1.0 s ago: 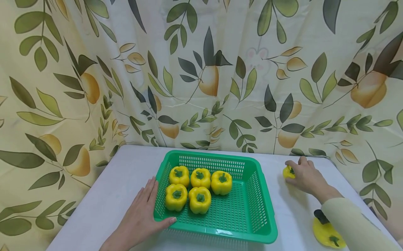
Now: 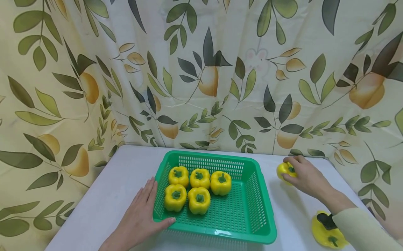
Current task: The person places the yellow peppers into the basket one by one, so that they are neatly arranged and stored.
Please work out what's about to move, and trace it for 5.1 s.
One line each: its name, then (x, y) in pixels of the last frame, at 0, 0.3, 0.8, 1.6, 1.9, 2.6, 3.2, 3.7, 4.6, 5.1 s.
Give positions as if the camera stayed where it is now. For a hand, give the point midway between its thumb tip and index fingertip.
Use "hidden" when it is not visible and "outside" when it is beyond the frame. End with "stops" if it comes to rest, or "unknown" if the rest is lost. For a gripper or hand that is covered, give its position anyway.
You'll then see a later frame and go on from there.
yellow bell pepper: (286, 172) (286, 172) (284, 171) (273, 170) (267, 171) (250, 178) (237, 191) (229, 200) (221, 205) (222, 204)
right hand: (288, 169) (289, 168) (287, 164) (275, 164) (269, 165) (251, 175) (238, 190) (230, 200) (226, 205) (226, 201)

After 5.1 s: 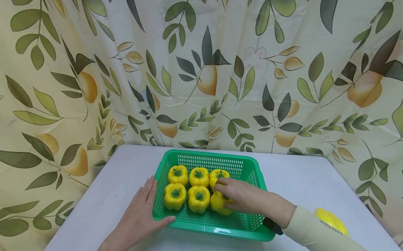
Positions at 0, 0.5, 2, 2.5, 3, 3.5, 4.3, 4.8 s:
yellow bell pepper: (331, 222) (331, 222) (331, 222) (331, 222) (331, 222) (326, 230) (321, 223) (316, 216)
right hand: (225, 199) (223, 201) (262, 184) (280, 189) (299, 198) (314, 217) (317, 223) (311, 206)

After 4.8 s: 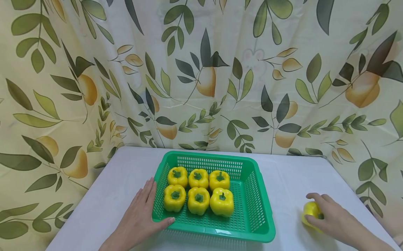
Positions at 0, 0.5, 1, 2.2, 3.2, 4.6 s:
yellow bell pepper: (314, 215) (316, 213) (316, 213) (302, 195) (285, 174) (252, 176)
right hand: (311, 206) (314, 200) (316, 206) (303, 194) (290, 177) (255, 180)

